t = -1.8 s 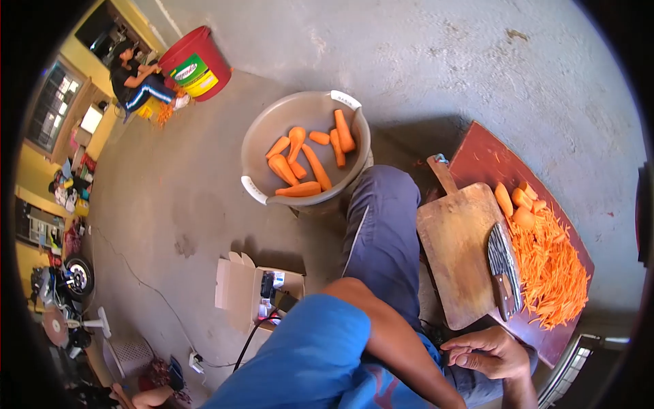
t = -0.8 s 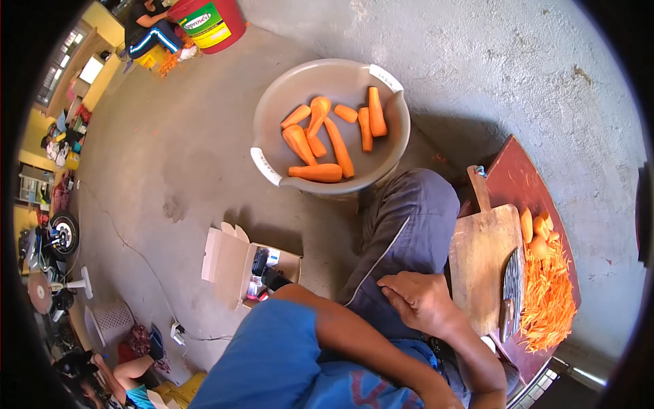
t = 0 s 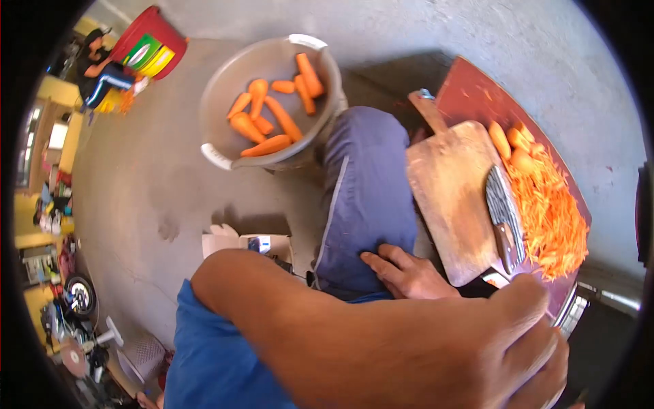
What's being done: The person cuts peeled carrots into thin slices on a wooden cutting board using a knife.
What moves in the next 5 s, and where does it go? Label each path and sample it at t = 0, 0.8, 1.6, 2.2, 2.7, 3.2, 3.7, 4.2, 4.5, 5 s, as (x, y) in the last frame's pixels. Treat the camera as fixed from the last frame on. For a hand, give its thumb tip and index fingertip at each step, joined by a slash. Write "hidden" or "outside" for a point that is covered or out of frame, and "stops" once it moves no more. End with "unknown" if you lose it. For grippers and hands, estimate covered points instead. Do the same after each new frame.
cleaver knife with patterned blade and wooden handle: (504, 218) (504, 214) (504, 217) (496, 223) (484, 214) (471, 193) (526, 185) (538, 204) (519, 204) (509, 211)
peeled carrot with thick end: (246, 127) (251, 127) (489, 187) (488, 189) (483, 183) (485, 185) (488, 189) (513, 122) (509, 116) (507, 121)
left hand: (459, 407)/(495, 395) (270, 141)/(277, 130) (477, 195)/(499, 162) (462, 204)/(476, 189) (456, 200)/(470, 186) (460, 203)/(469, 192) (477, 207)/(490, 175) (506, 130)/(510, 106) (506, 119)/(506, 100) (455, 148)/(450, 121)
right hand: (388, 287)/(366, 256) (502, 266)/(515, 247) (500, 261)/(511, 232) (493, 267)/(510, 234) (484, 260)/(499, 226) (474, 238)/(482, 209) (527, 231)/(530, 205) (531, 241)/(541, 214) (514, 241)/(522, 214) (497, 244)/(511, 219)

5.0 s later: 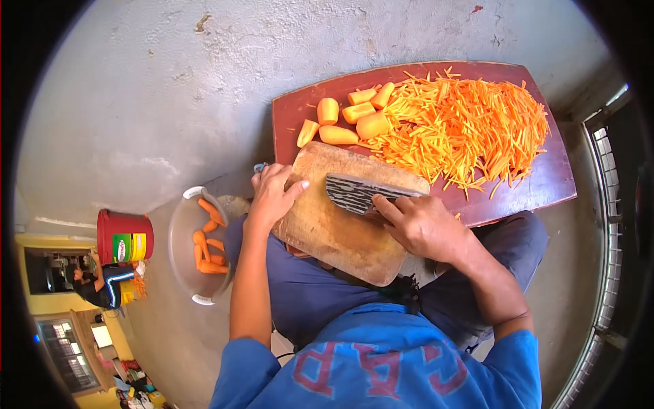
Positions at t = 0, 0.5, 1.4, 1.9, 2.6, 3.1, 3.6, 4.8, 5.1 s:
cleaver knife with patterned blade and wooden handle: (368, 195) (378, 216) (383, 222) (383, 222) (381, 218) (377, 213) (378, 212) (364, 201) (364, 210)
wooden cutting board with handle: (349, 213) (362, 224) (359, 222) (367, 229) (370, 229) (367, 224) (359, 219) stops
left hand: (305, 185)/(290, 168) (316, 198)/(304, 179) (279, 175)/(276, 181) (288, 189)/(283, 190) (300, 203)/(283, 204) (299, 201)/(285, 197) (363, 153)/(358, 131) (362, 150)/(363, 123) (363, 150)/(364, 124)
right hand: (391, 228)/(379, 198) (399, 250)/(392, 229) (404, 202)/(407, 190) (402, 205)/(410, 194) (413, 268)/(417, 225) (402, 262)/(407, 216) (387, 256)/(386, 229) (360, 255)/(355, 214) (367, 249)/(356, 216)

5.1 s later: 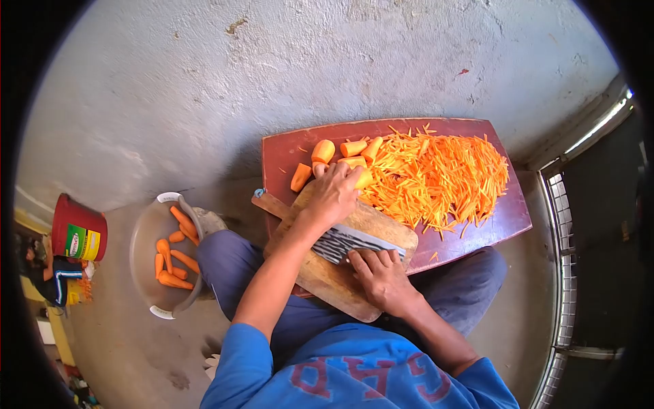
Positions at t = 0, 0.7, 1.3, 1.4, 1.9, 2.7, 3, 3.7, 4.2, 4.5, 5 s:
cleaver knife with patterned blade and wooden handle: (353, 245) (363, 260) stops
thick peeled carrot chunk: (362, 178) (365, 178) (367, 180) (369, 179) (369, 179) (342, 197) stops
left hand: (355, 192)/(361, 169) (368, 198)/(367, 173) (371, 195)/(372, 170) (371, 194)/(373, 171) (368, 188)/(377, 168) (343, 210)/(343, 177) (348, 211)/(338, 174) (241, 173)/(298, 151) (262, 170)/(310, 157) (333, 197)/(331, 170) (352, 209)/(341, 180)
right hand: (355, 279)/(350, 251) (434, 224)/(425, 232) (478, 195)/(433, 182) (479, 193)/(435, 180) (478, 195)/(433, 179) (477, 199)/(428, 180) (472, 198)/(424, 181) (464, 201)/(417, 190) (389, 245)/(409, 196) (380, 255)/(394, 204) (377, 258)/(389, 209)

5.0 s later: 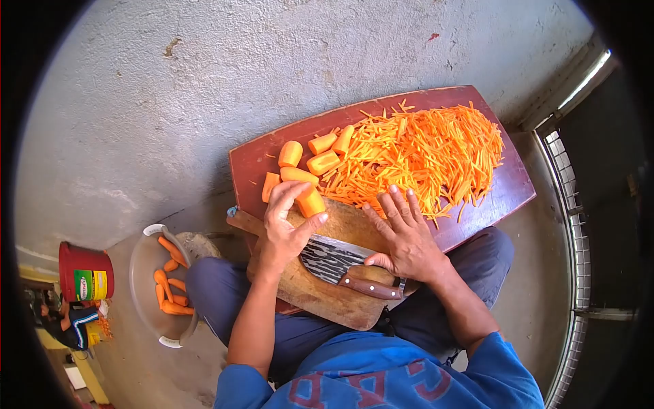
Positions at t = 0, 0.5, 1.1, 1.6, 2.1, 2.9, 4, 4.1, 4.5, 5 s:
cleaver knife with patterned blade and wooden handle: (346, 265) (346, 265) (346, 260) (358, 262) (376, 272) (378, 261) (363, 285) (369, 288) (377, 293) (368, 292)
thick peeled carrot chunk: (311, 201) (312, 201) (301, 201) (306, 203) (317, 228) (333, 236) (330, 252) (331, 254) (340, 266) (333, 262)
left hand: (325, 215)/(307, 185) (323, 213)/(309, 185) (304, 214)/(299, 191) (302, 221)/(303, 196) (310, 241)/(319, 220) (334, 252)/(332, 234) (337, 274)/(342, 259) (341, 277)/(344, 264) (349, 285)/(346, 262) (340, 282)/(339, 262)
right hand: (362, 264)/(367, 207) (361, 269)/(360, 215) (351, 314)/(336, 271) (370, 306)/(355, 277) (386, 316)/(380, 282) (398, 298)/(398, 264) (390, 328)/(386, 285) (396, 329)/(393, 288) (404, 334)/(404, 294) (389, 333)/(386, 290)

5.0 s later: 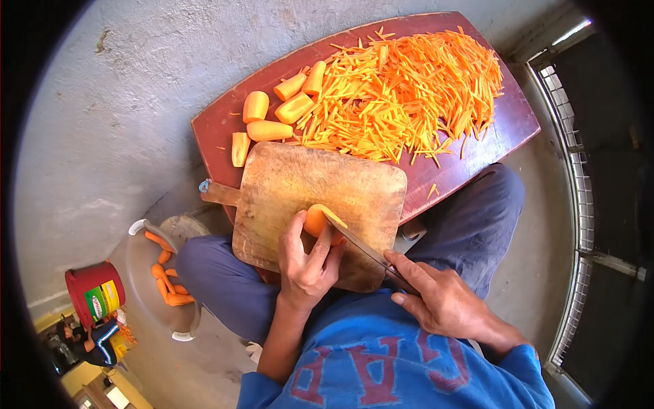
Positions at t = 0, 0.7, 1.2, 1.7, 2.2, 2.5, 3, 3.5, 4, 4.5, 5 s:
cleaver knife with patterned blade and wooden handle: (368, 251) (325, 211) (359, 242) (335, 231) (331, 211) (360, 248) (333, 235) (331, 215) (347, 252) (312, 221) (350, 242)
left hand: (334, 244)/(329, 222) (337, 241)/(331, 220) (339, 242)/(322, 221) (336, 242)/(322, 224) (339, 242)/(322, 222) (339, 243)/(320, 221) (338, 244)/(319, 223) (339, 244)/(318, 224) (335, 247)/(313, 222) stops
right hand: (398, 301)/(388, 252) (358, 251)/(344, 214) (391, 287)/(384, 245) (370, 275)/(357, 234) (368, 258)/(359, 223) (393, 296)/(384, 253) (370, 280)/(356, 237) (369, 256)/(357, 220) (378, 300)/(371, 256) (342, 255)/(327, 219) (385, 288)/(376, 245)

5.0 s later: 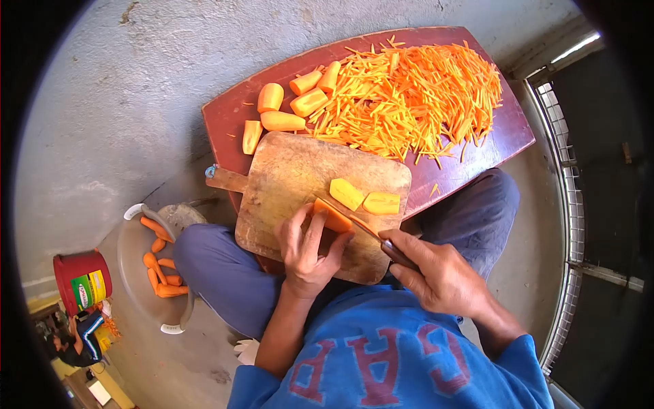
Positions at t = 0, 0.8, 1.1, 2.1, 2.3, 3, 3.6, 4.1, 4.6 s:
cleaver knife with patterned blade and wooden handle: (363, 227) (358, 238) (345, 229) (324, 240) (326, 240) (326, 240) (305, 228) (322, 231) (315, 237)
thick peeled carrot chunk: (331, 217) (325, 216) (321, 218) (300, 230) (299, 228) (299, 226) (299, 228) (308, 226) (305, 228)
left hand: (341, 234)/(324, 210) (336, 234)/(322, 209) (339, 235)/(323, 210) (317, 243)/(295, 221) stops
right hand: (395, 273)/(387, 231) (385, 286)/(380, 239) (376, 274)/(368, 233) (362, 283)/(346, 243) (365, 287)/(350, 243) (365, 284)/(351, 242) (343, 266)/(329, 231) (362, 271)/(346, 234) (358, 281)/(341, 242)

